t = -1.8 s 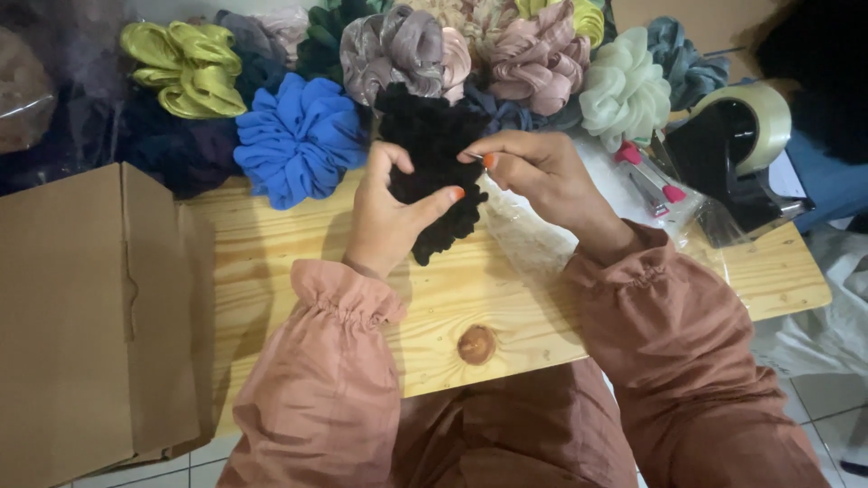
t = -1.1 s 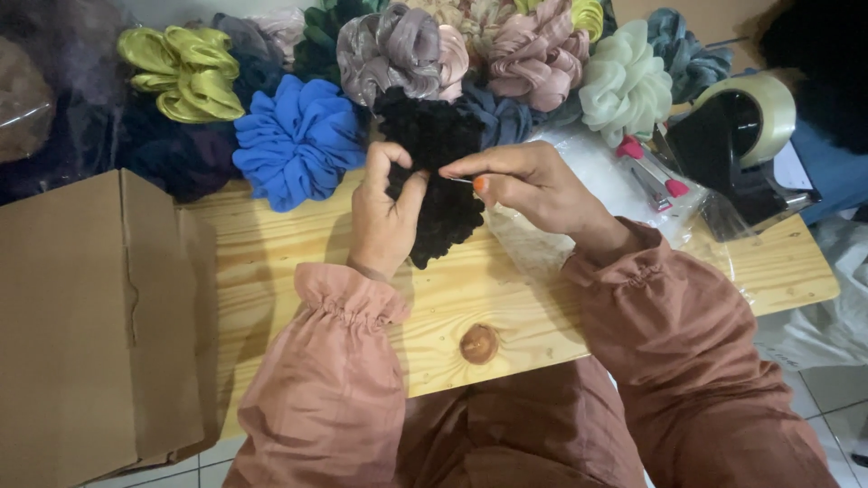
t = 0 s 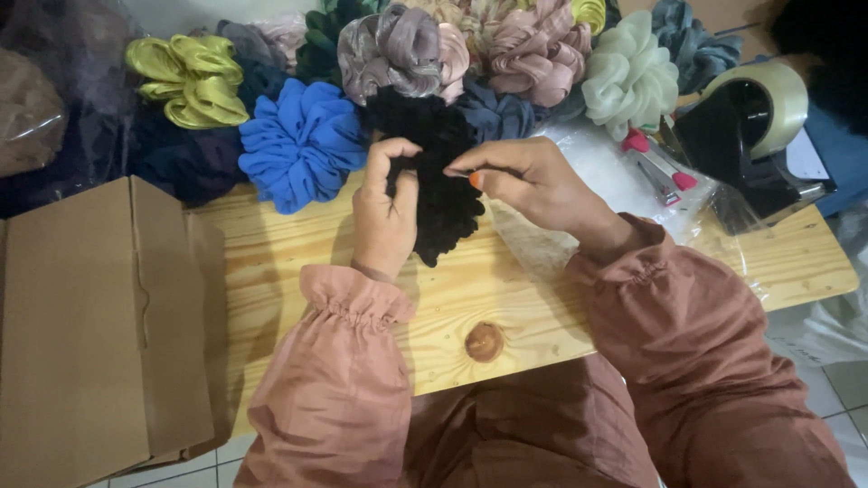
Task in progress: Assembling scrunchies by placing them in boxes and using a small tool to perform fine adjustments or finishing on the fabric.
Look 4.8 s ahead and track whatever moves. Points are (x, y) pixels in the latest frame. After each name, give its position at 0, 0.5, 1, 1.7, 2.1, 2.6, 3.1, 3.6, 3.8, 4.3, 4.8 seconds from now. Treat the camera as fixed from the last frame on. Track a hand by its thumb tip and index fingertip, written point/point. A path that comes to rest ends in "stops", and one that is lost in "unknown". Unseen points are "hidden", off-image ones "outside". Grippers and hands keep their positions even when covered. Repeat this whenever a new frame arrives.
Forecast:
left hand: (406, 170)/(413, 150) (433, 177)/(415, 172) (427, 184)/(416, 170) (428, 176)/(404, 178) (439, 179)/(413, 174) (431, 174)/(409, 183) (435, 181)/(409, 167) (432, 180)/(428, 156) (432, 186)/(433, 172) (449, 186)/(425, 197) (422, 175)/(404, 171)
right hand: (472, 172)/(446, 164) (475, 167)/(452, 162) (481, 167)/(456, 161) (478, 170)/(450, 159) (485, 170)/(456, 153) (477, 184)/(447, 171) (478, 163)/(452, 158) (480, 159)/(456, 165) (482, 164)/(457, 163) (476, 170)/(454, 170) (485, 165)/(463, 159)

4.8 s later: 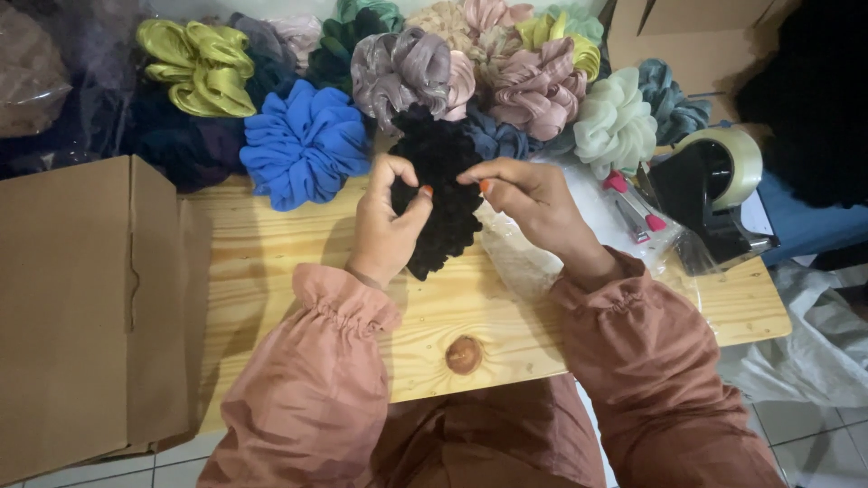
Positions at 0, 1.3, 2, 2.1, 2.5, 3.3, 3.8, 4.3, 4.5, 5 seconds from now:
small thin metal tool: (475, 182) (465, 200) (471, 194) (468, 195) (463, 214) (472, 188) (464, 196) (464, 195) (473, 185) (480, 181)
left hand: (424, 189)/(408, 183) (433, 197)/(418, 186) (430, 200)/(411, 190) (430, 201)/(411, 189) (431, 187)/(422, 183) (428, 205)/(424, 181) (438, 195)/(438, 181) (436, 207)/(431, 180) (426, 197)/(413, 165) (426, 198)/(408, 169)
right hand: (486, 187)/(467, 179) (477, 200)/(455, 172) (480, 195)/(459, 184) (480, 197)/(460, 189) (476, 208)/(448, 187) (484, 188)/(460, 180) (478, 199)/(455, 186) (477, 196)/(456, 190) (484, 187)/(463, 180) (491, 182)/(469, 161)

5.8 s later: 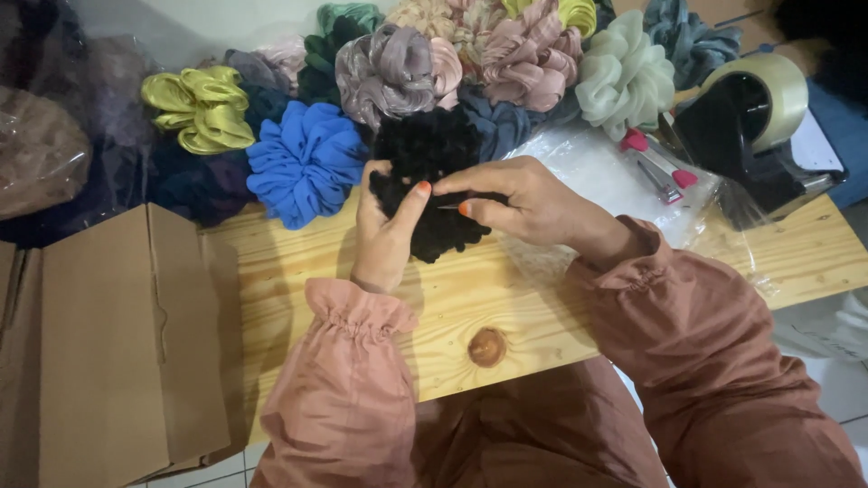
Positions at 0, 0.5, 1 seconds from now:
small thin metal tool: (449, 207) (456, 184) (453, 182)
right hand: (464, 200)/(433, 185) (469, 180)/(442, 172) (467, 181)/(440, 170)

